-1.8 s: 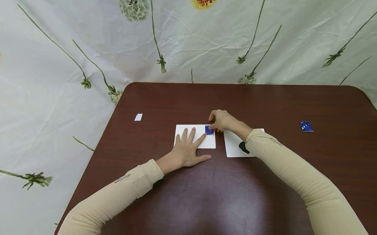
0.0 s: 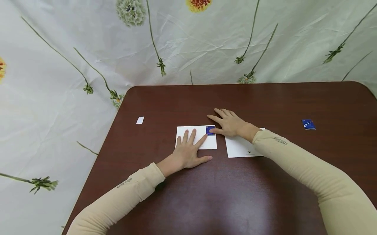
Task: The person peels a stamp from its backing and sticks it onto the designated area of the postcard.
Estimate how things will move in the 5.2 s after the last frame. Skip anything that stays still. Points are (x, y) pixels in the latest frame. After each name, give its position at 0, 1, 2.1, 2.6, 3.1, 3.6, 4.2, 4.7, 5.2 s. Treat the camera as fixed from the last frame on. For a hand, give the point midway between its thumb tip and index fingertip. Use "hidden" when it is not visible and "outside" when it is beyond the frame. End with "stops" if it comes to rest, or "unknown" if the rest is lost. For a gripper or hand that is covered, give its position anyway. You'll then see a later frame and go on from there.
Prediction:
blue stamp with white markings: (309, 124) hidden (312, 123) (316, 121) (283, 112) (236, 119) (224, 116) stops
right hand: (202, 122) (264, 99) (306, 124) (311, 124) (278, 112) (229, 115) (212, 116) (215, 113) (218, 112)

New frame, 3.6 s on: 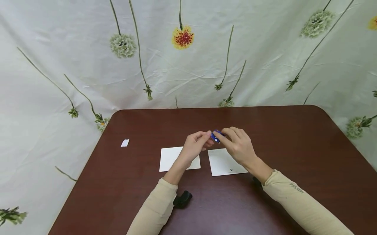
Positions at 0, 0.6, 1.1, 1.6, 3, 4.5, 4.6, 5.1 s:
blue stamp with white markings: (216, 136) (206, 134) (205, 132) (208, 132) (207, 134) (211, 129) stops
left hand: (204, 136) (196, 133) (195, 129) (197, 129) (198, 128) (202, 134) stops
right hand: (211, 133) (196, 134) (198, 132) (201, 131) (201, 133) (205, 131) stops

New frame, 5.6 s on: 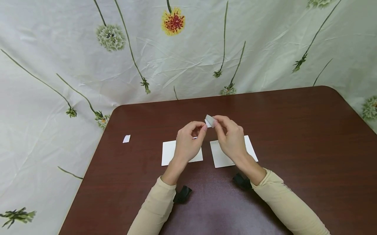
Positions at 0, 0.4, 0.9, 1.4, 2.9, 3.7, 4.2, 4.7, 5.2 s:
white stamp backing paper: (208, 123) (207, 122) (193, 116) (162, 111) (132, 139) stops
left hand: (198, 127) (195, 126) (183, 120) (152, 116) (118, 138) (157, 114) (192, 125) (196, 129) (198, 128)
right hand: (206, 120) (209, 117) (212, 115) (211, 116) (210, 117) (208, 118) (202, 123) stops

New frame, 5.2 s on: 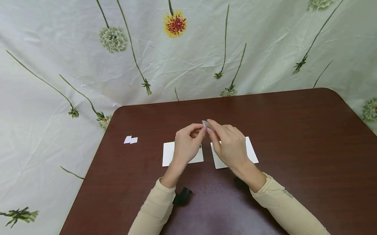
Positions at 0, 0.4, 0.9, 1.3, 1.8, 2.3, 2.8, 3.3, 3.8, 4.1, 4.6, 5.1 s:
blue stamp with white markings: (207, 125) (210, 122) (204, 122) (206, 127) (210, 125) (217, 135) (234, 138) (247, 139) stops
left hand: (199, 129) (201, 125) (198, 129) (199, 131) (199, 129) (207, 135) (223, 139) (234, 152) (237, 153) (238, 154) unknown
right hand: (202, 125) (206, 122) (198, 128) (199, 126) (203, 126) (211, 127) (230, 136) (241, 137) stops

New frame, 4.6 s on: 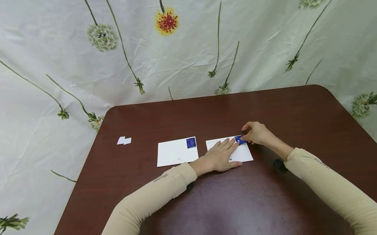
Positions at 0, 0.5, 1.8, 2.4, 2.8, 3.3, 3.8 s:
right hand: (234, 135) (234, 135) (232, 127) (235, 132) (235, 133) (235, 133) (237, 130)

